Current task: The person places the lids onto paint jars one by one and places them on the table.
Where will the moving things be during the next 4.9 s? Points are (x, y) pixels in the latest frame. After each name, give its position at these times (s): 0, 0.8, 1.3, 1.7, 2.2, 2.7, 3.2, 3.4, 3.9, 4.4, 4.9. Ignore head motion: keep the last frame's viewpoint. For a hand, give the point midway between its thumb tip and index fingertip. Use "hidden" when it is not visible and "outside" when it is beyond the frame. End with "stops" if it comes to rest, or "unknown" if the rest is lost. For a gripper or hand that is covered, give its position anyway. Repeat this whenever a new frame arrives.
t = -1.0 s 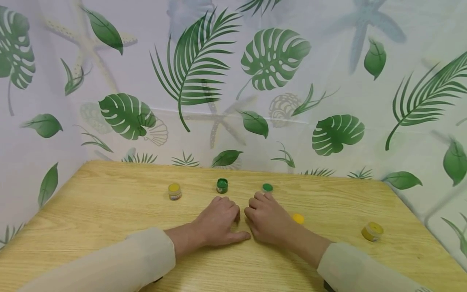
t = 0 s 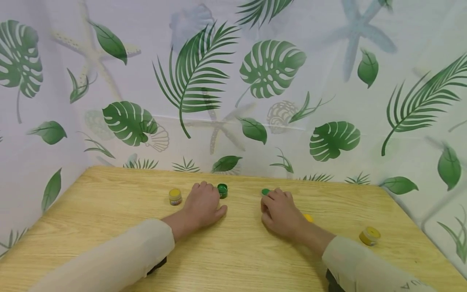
green paint jar: (223, 191) (222, 190) (226, 195) (226, 198) (224, 210) (227, 237) (231, 236) (235, 233) (239, 231) (240, 233) (238, 229)
green jar lid: (266, 192) (266, 192) (267, 199) (263, 205) (260, 214) (252, 236) (252, 229) (246, 228) (242, 229) (244, 232) (241, 226)
left hand: (227, 199) (229, 191) (231, 193) (232, 197) (230, 208) (233, 233) (236, 232) (240, 231) (244, 229) (245, 230) (244, 224)
right hand: (270, 206) (269, 190) (271, 196) (268, 202) (263, 210) (256, 230) (255, 224) (251, 223) (248, 222) (249, 226) (247, 221)

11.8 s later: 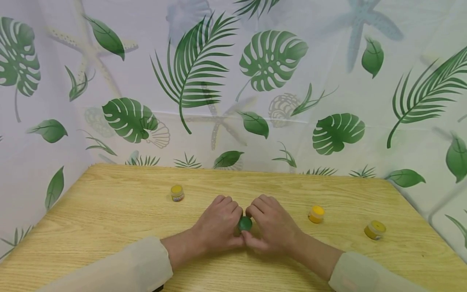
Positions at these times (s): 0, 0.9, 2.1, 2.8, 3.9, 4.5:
green jar lid: (245, 223) (246, 223) (246, 226) (246, 226) (252, 228) (300, 227)
right hand: (252, 219) (251, 218) (249, 218) (252, 219) (255, 222) (263, 218)

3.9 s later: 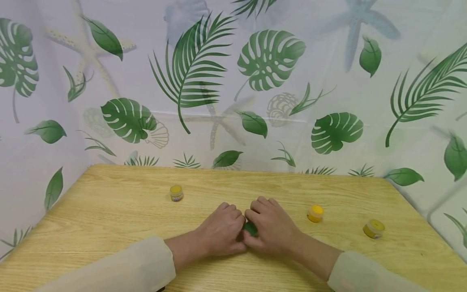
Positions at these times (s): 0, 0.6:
green jar lid: (251, 228) (298, 226)
right hand: (254, 221) (262, 217)

